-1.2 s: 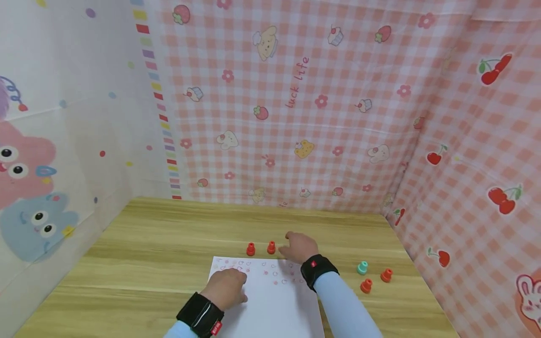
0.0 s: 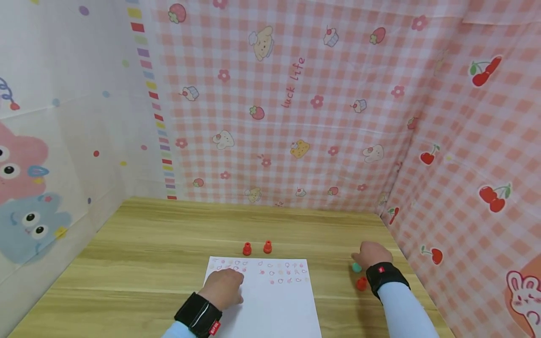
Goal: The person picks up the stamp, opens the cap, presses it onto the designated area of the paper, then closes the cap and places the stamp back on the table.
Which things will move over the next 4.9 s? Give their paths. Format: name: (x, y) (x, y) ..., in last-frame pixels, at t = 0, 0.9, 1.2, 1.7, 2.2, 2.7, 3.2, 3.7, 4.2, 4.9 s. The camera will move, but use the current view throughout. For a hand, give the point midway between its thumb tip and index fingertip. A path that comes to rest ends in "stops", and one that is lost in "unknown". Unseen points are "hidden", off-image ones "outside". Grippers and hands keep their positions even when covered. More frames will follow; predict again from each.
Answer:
small teal stamp: (357, 267) (355, 267) (355, 262) (342, 257) (329, 252) (314, 259) (299, 264) (279, 269) (266, 270) (265, 269)
left hand: (240, 289) (242, 289) (242, 290) (245, 289) (247, 285) (249, 282) (254, 275) (259, 269) (263, 264) (263, 269)
right hand: (352, 253) (353, 262) (352, 257) (343, 250) (326, 248) (311, 253) (297, 257) (279, 263) (266, 263) (264, 264)

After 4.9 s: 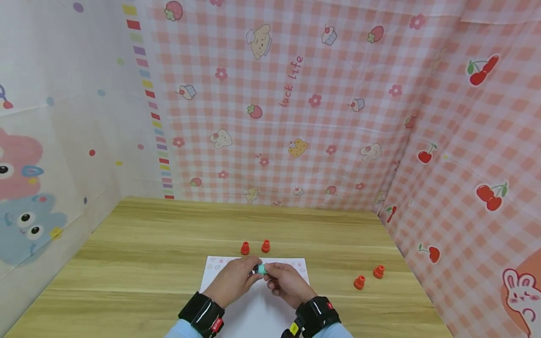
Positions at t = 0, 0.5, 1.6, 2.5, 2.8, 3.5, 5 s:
small teal stamp: (263, 269) (264, 271) (261, 264) (271, 258) (269, 260) (262, 273) (259, 276)
teal stamp cap: (260, 269) (261, 271) (257, 264) (253, 266) (252, 270) (245, 290) (245, 291)
left hand: (262, 268) (263, 269) (262, 264) (256, 265) (254, 273) (246, 292) (247, 293)
right hand: (262, 264) (263, 264) (262, 258) (270, 251) (267, 253) (260, 268) (258, 272)

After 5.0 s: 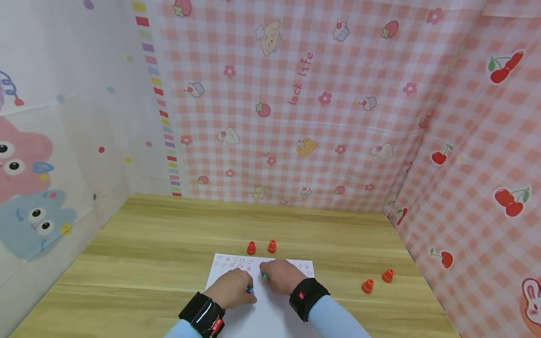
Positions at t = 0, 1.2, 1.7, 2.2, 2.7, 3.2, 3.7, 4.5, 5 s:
small teal stamp: (265, 276) (264, 276) (265, 277) (264, 277) (271, 268) (284, 259) (280, 263) (274, 266) (272, 264)
teal stamp cap: (251, 291) (252, 291) (252, 292) (253, 292) (251, 288) (255, 274) (260, 265) (269, 265) (268, 263)
left hand: (253, 293) (254, 293) (254, 294) (254, 293) (252, 290) (258, 271) (264, 264) (272, 263) (274, 262)
right hand: (264, 273) (263, 273) (263, 273) (263, 273) (266, 266) (280, 253) (279, 257) (272, 261) (271, 258)

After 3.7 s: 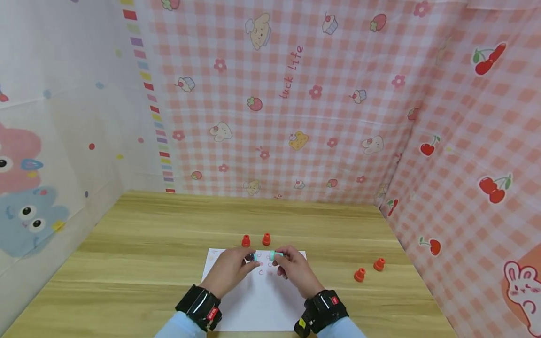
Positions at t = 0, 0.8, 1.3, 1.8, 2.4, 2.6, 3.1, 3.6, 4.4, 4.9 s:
small teal stamp: (274, 255) (268, 258) (266, 257) (266, 256) (264, 257) (265, 259) (276, 250) (287, 238) stops
left hand: (258, 256) (266, 255) (267, 254) (267, 255) (266, 258) (265, 258) (250, 271) (243, 280) stops
right hand: (273, 250) (265, 254) (265, 251) (265, 252) (264, 253) (264, 254) (275, 243) (283, 233) stops

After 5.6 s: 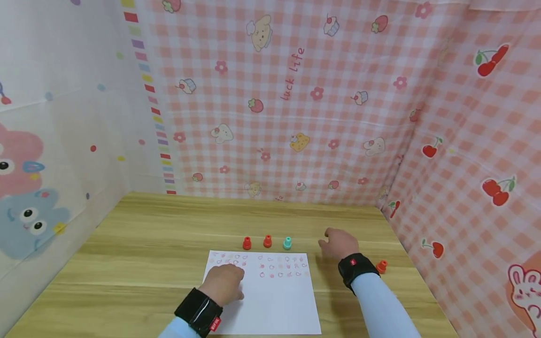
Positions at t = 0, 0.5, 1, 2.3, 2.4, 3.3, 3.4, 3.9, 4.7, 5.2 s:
small red stamp: (381, 267) (381, 267) (381, 267) hidden hidden (364, 246) (361, 245) (344, 243) (314, 253) (300, 260)
left hand: (242, 285) (242, 285) (242, 286) (242, 286) (242, 286) (244, 285) (244, 286) (245, 284) (246, 282) (251, 277)
right hand: (319, 235) (344, 241) (373, 251) (374, 262) (373, 260) (358, 247) (354, 246) (336, 244) (308, 248) (296, 255)

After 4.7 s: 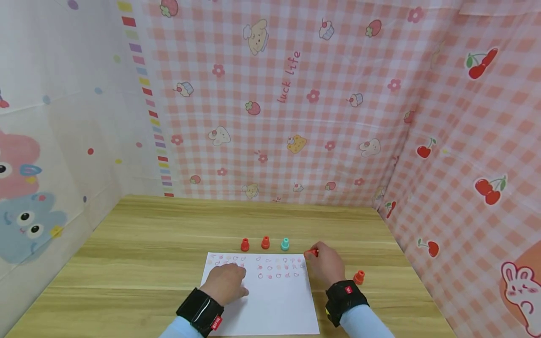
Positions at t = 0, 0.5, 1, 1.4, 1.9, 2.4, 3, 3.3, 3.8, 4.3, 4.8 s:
small red stamp: (311, 253) (298, 261) (284, 267) (271, 271) (263, 269) (262, 266) (265, 269) (263, 266) stops
left hand: (244, 283) (249, 278) (255, 270) (259, 269) (263, 265) stops
right hand: (305, 249) (294, 256) (281, 261) (270, 264) (263, 262) (263, 260) (264, 262) (263, 260) stops

